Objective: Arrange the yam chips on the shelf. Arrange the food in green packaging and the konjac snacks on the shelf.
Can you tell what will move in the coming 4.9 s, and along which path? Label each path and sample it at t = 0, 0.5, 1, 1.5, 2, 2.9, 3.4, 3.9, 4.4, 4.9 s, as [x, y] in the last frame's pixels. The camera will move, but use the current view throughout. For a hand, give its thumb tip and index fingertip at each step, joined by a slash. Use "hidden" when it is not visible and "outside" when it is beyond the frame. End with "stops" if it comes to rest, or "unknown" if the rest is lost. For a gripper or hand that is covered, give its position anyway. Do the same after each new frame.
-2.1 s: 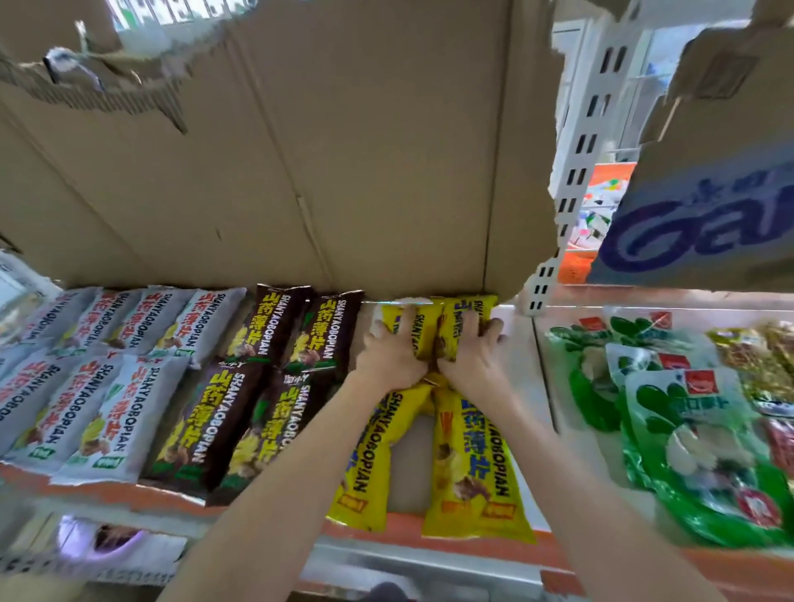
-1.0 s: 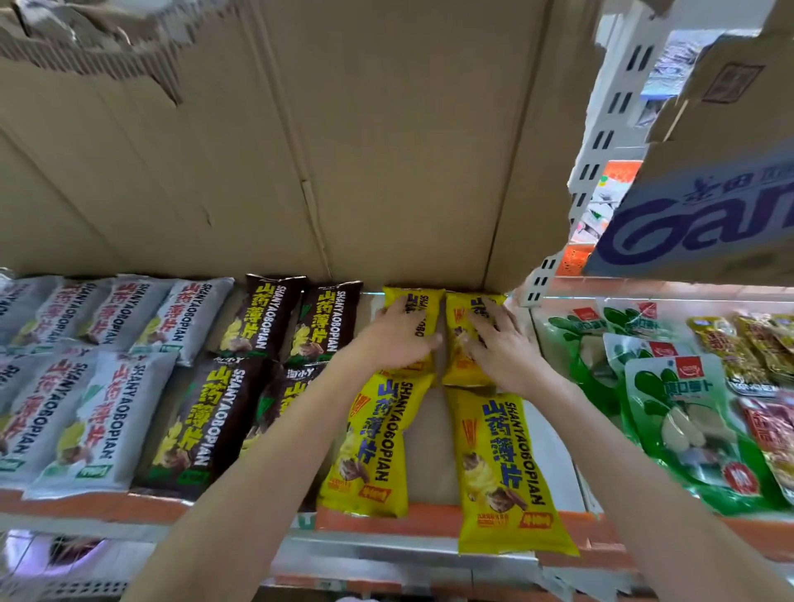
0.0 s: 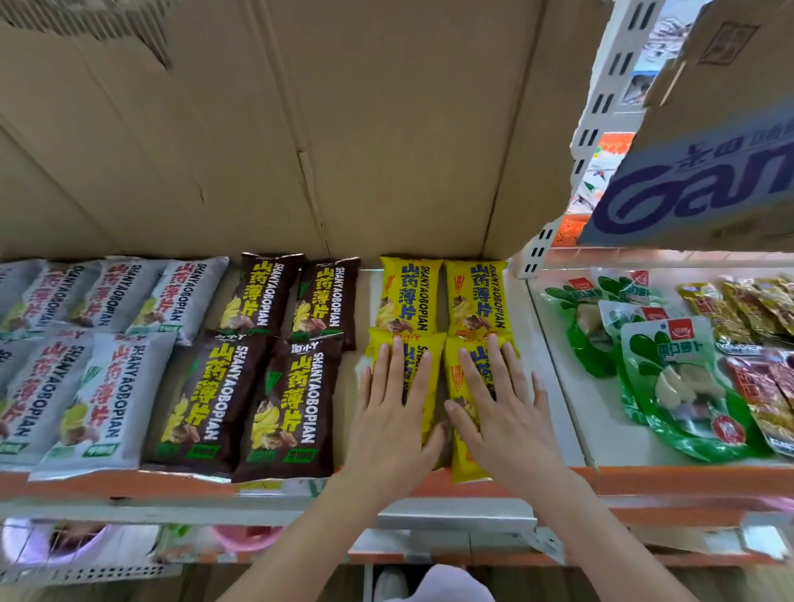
green food pouch: [686, 389] [686, 389] [686, 389] [666, 392] [644, 392] [612, 399] [563, 400] [559, 404] [572, 400] [569, 398]
green food pouch: [627, 348] [627, 348] [627, 348] [628, 345] [615, 326] [641, 334] [686, 389] [668, 397] [666, 390] [661, 397]
green food pouch: [583, 323] [583, 323] [583, 323] [583, 323] [581, 295] [590, 297] [590, 297] [577, 302] [569, 299] [569, 299]
green food pouch: [629, 289] [629, 289] [629, 289] [629, 289] [655, 277] [737, 287] [737, 287] [656, 300] [635, 301] [635, 301]
left hand: [443, 413]/[425, 347] [435, 436]/[437, 406] [517, 419]/[508, 413] [600, 331]/[573, 318] [594, 290]/[579, 275] [598, 364]/[590, 339] [586, 345]/[576, 311] [578, 327]/[574, 295] [594, 333]/[580, 309] [627, 412]/[585, 346]
right hand: [450, 400]/[469, 344] [456, 421]/[464, 381] [537, 427]/[525, 415] [710, 347]/[707, 317] [657, 297]/[659, 290] [676, 341]/[666, 333] [719, 348]/[716, 339] [631, 330]/[622, 301] [676, 339]/[674, 311] [659, 424]/[659, 360]

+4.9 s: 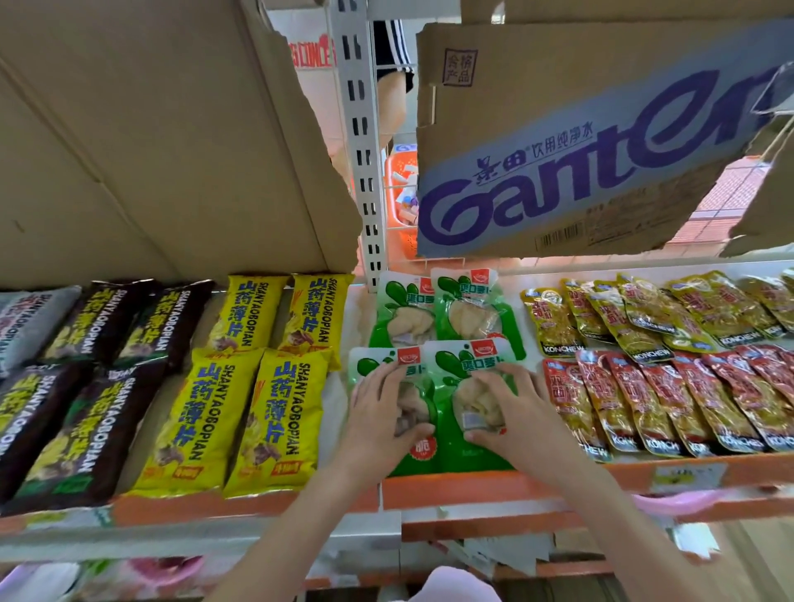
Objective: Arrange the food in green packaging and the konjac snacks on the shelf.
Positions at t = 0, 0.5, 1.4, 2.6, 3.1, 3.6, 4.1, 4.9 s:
red konjac snack packet: [571, 407] [571, 407] [576, 411] [564, 414] [565, 415] [554, 410] [559, 408] [561, 409]
red konjac snack packet: [641, 405] [641, 405] [655, 407] [652, 408] [660, 408] [665, 418] [646, 408] hidden
red konjac snack packet: [676, 407] [676, 407] [676, 407] [676, 407] [676, 407] [675, 403] [674, 398] [636, 407]
left hand: [433, 421]/[402, 357] [420, 418]/[414, 373] [588, 389]/[581, 356] [581, 398]/[566, 361] [586, 432]/[571, 363] [614, 426]/[596, 360] [625, 445]/[598, 364] [657, 420]/[627, 357]
right hand: [460, 431]/[470, 367] [455, 428]/[472, 366] [617, 397]/[603, 353] [614, 427]/[580, 369] [623, 424]/[582, 375] [629, 405]/[607, 369] [630, 426]/[610, 369] [641, 434]/[627, 394]

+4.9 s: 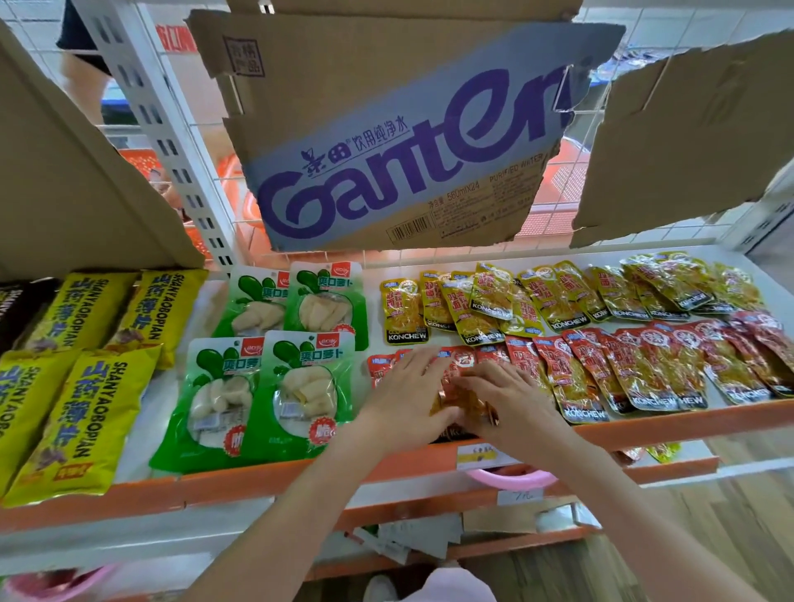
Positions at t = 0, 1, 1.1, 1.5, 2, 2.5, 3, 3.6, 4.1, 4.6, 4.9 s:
red konjac snack packet: [459, 391] [464, 394] [464, 393] [484, 392] [490, 390] [481, 386] stops
red konjac snack packet: hidden [493, 392] [494, 391] [522, 386] [529, 386] [520, 386] [511, 386] hidden hidden [517, 383] [524, 384]
red konjac snack packet: [496, 376] [533, 381] [535, 378] [556, 374] [568, 375] [540, 382] [541, 383] hidden hidden hidden [557, 376]
red konjac snack packet: [568, 379] [568, 379] [568, 379] [568, 379] [569, 373] [570, 368] [571, 378] [568, 377] [566, 376] [550, 379] [555, 379]
red konjac snack packet: [602, 370] [602, 370] [602, 370] [602, 370] [602, 370] [602, 370] [602, 370] [602, 370] [608, 369] [614, 368] [618, 367]
left hand: [464, 403]/[451, 344] [466, 423]/[472, 356] [465, 420]/[473, 353] [467, 411]/[473, 350] [513, 413]/[500, 354] [549, 407]/[529, 348] [555, 406]/[534, 346] [575, 409]/[554, 339] [581, 413]/[562, 341] [580, 411]/[557, 341] [614, 407]/[591, 336]
right hand: [452, 417]/[450, 379] [499, 419]/[480, 363] [502, 419]/[482, 363] [511, 416]/[484, 369] [536, 401]/[510, 362] [562, 393]/[542, 365] [548, 393]/[538, 350] [590, 394]/[563, 381] [581, 386]/[566, 342] [582, 384]/[567, 339] [633, 378]/[603, 370]

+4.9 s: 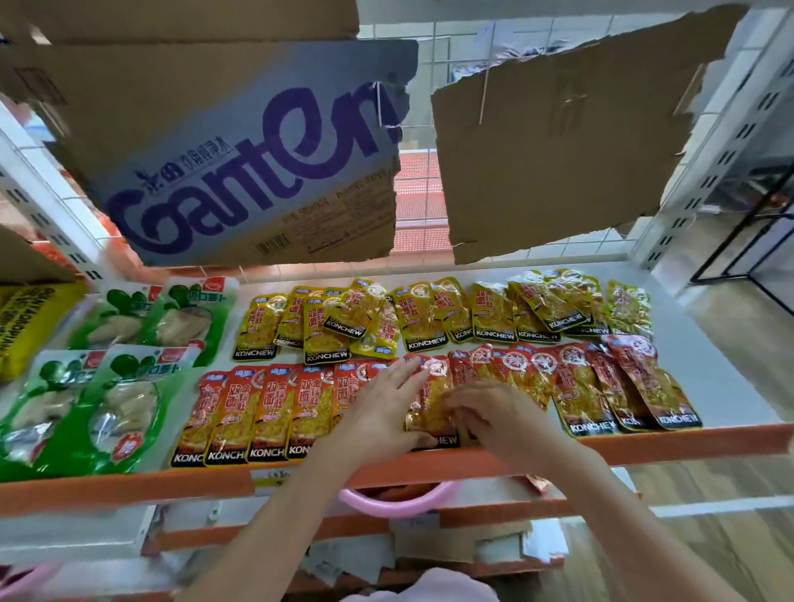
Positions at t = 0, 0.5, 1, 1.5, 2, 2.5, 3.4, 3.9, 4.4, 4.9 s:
red konjac snack packet: [396, 401] [406, 397] [417, 393] stops
red konjac snack packet: [509, 379] [509, 379] [509, 394] [515, 388] [517, 391] [495, 393] [504, 399] [501, 398] [491, 398] [491, 397]
red konjac snack packet: [537, 379] [537, 379] [537, 379] [537, 379] [537, 379] [537, 379] [543, 388] [552, 366] [531, 391] [530, 394]
left hand: [437, 435]/[430, 357] [436, 437]/[439, 362] [481, 425]/[473, 355] [480, 435]/[472, 359] [490, 420]/[472, 358] [464, 403]/[465, 359] [512, 423]/[499, 354] [518, 422]/[494, 356] [514, 417]/[495, 352] [530, 388]/[512, 341]
right hand: [457, 404]/[435, 394] [442, 430]/[439, 381] [502, 394]/[495, 357] [508, 425]/[512, 362] [505, 387]/[534, 336] [503, 383]/[491, 338] [528, 384]/[580, 351] [550, 355]/[566, 351] [531, 382]/[545, 377] [574, 369]/[587, 364]

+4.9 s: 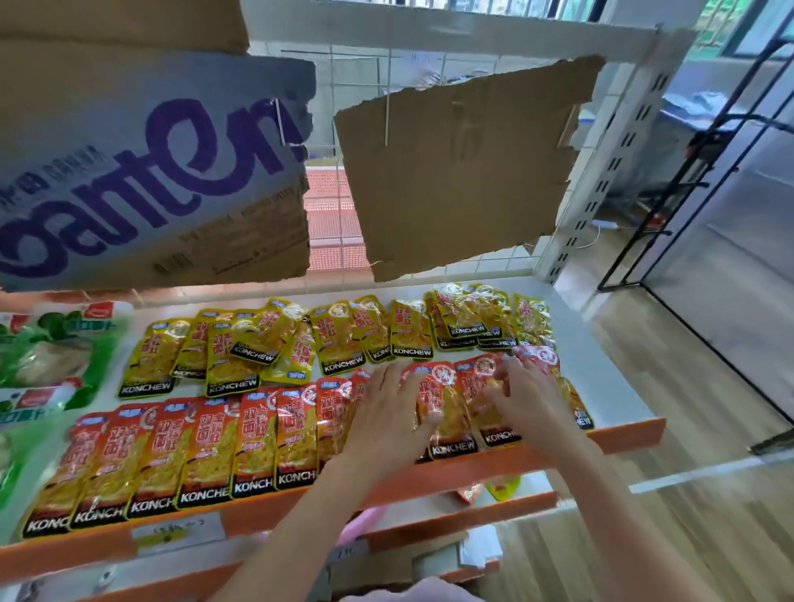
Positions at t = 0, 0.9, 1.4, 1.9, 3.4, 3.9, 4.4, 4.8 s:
red konjac snack packet: hidden [369, 419] [367, 419] [374, 423] hidden hidden [411, 410] [410, 408]
red konjac snack packet: [406, 416] [407, 414] [407, 414] [409, 416] [422, 411] [420, 413] [457, 406] [464, 407]
red konjac snack packet: [443, 410] [447, 410] [442, 408] [441, 412] [457, 406] [462, 407] [496, 401] [503, 401]
red konjac snack packet: [488, 400] [503, 374] [492, 388] [488, 393] [499, 395] [502, 399] [510, 396] [516, 393]
left hand: [441, 404]/[425, 359] [366, 406]/[366, 370] [347, 420]/[360, 382] [378, 405]/[370, 367] [436, 427]/[429, 367] [440, 444]/[433, 371] [483, 431]/[462, 366] [489, 410]/[469, 355]
right hand: [482, 382]/[495, 376] [490, 371]/[505, 364] [417, 406]/[411, 376] [396, 416]/[386, 368] [443, 416]/[434, 372] [448, 433]/[436, 385] [487, 416]/[473, 373] [514, 395]/[505, 362]

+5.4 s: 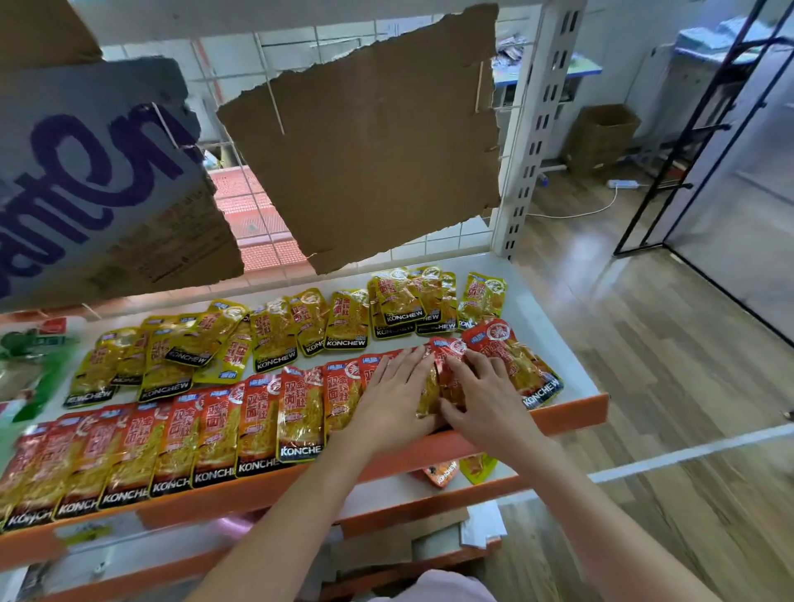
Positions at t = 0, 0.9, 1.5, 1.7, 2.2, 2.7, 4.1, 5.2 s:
red konjac snack packet: [449, 375] [461, 377] [471, 379] [471, 379] [459, 380] [455, 379] hidden hidden
red konjac snack packet: hidden [506, 370] [520, 361] [511, 367] [505, 373] [505, 372] hidden hidden
red konjac snack packet: [512, 362] [516, 367] [522, 357] [521, 348] [516, 356] [525, 365] hidden hidden
yellow konjac snack packet: hidden hidden hidden hidden hidden hidden [104, 355] [122, 356]
left hand: [444, 405]/[434, 344] [483, 406]/[468, 347] [490, 390]/[475, 341] [489, 394]/[470, 342] [489, 379]/[471, 350] [498, 407]/[477, 338] [76, 363]/[76, 334] [135, 371]/[131, 331]
right hand: [437, 393]/[445, 349] [482, 373]/[499, 340] [498, 363]/[511, 324] [513, 359]/[517, 319] [505, 353]/[512, 324] [512, 389]/[515, 340] [112, 366]/[114, 341] [157, 352]/[173, 323]

